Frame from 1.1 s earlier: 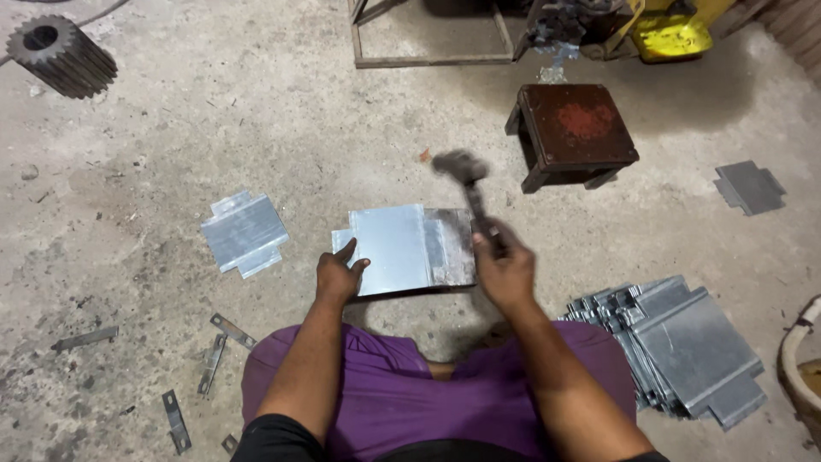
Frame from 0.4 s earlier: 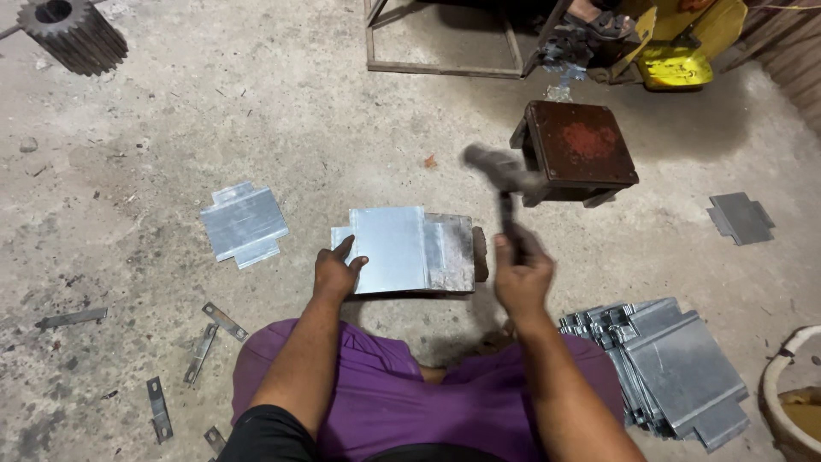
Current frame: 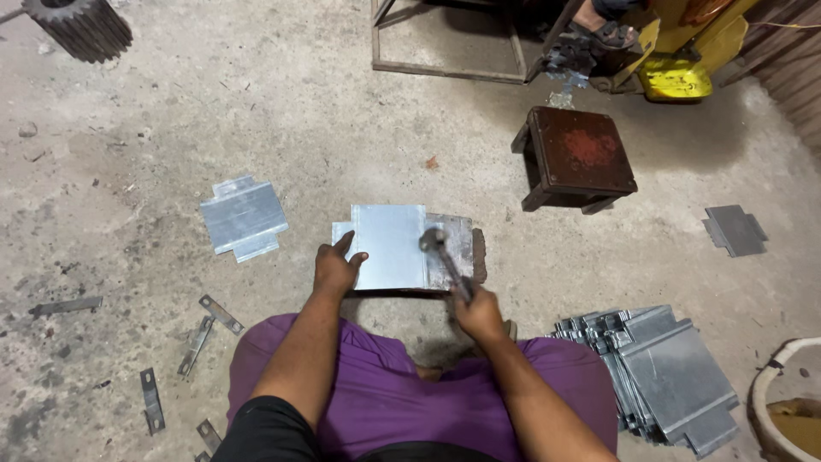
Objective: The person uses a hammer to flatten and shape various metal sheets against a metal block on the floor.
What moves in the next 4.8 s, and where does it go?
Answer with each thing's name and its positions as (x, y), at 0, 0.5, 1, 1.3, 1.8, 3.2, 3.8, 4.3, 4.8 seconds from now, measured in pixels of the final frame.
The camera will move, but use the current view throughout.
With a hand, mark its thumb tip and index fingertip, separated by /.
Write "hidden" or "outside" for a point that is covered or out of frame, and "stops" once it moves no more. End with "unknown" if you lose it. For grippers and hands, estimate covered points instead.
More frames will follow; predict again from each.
ball-peen hammer: (444, 257) (534, 246) (602, 208) (435, 258) (471, 259) (465, 266) (432, 281) (432, 283) (425, 274)
shiny notched metal sheet: (389, 248) (389, 248) (385, 244) (384, 246) (385, 245) (378, 243) (374, 240) stops
left hand: (366, 257)/(350, 233) (366, 257)/(349, 233) (364, 254)/(345, 231) (362, 255)/(344, 232) (364, 254)/(345, 230) (355, 253)/(328, 230) (350, 251)/(323, 228) (365, 261)/(329, 223) (363, 262)/(332, 226)
right hand: (458, 285)/(467, 278) (504, 263)/(507, 256) (554, 247)/(545, 241) (447, 288)/(455, 284) (464, 287)/(471, 273) (461, 295)/(468, 283) (444, 310)/(455, 304) stops

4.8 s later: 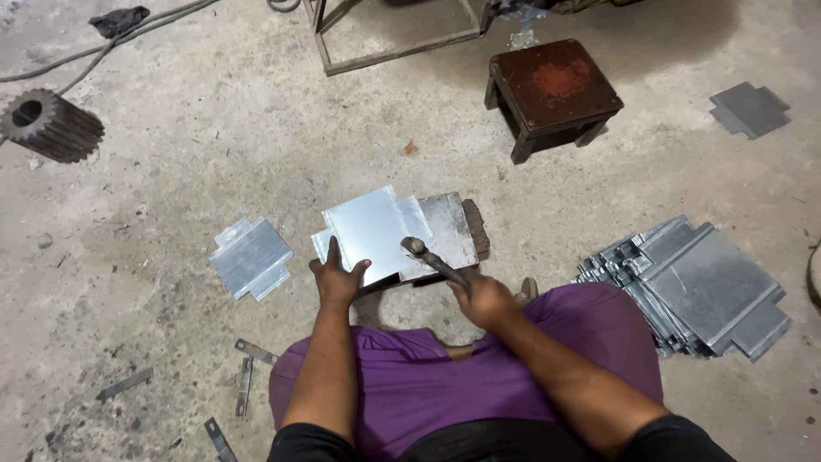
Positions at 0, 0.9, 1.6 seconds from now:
ball-peen hammer: (428, 258) (484, 188) (455, 224)
shiny notched metal sheet: (369, 236) (397, 258) (390, 268)
left hand: (370, 263)/(331, 237) (383, 284)/(356, 248) (340, 263)/(326, 262)
right hand: (454, 288)/(461, 280) (478, 220)/(485, 221) (467, 252)/(471, 236)

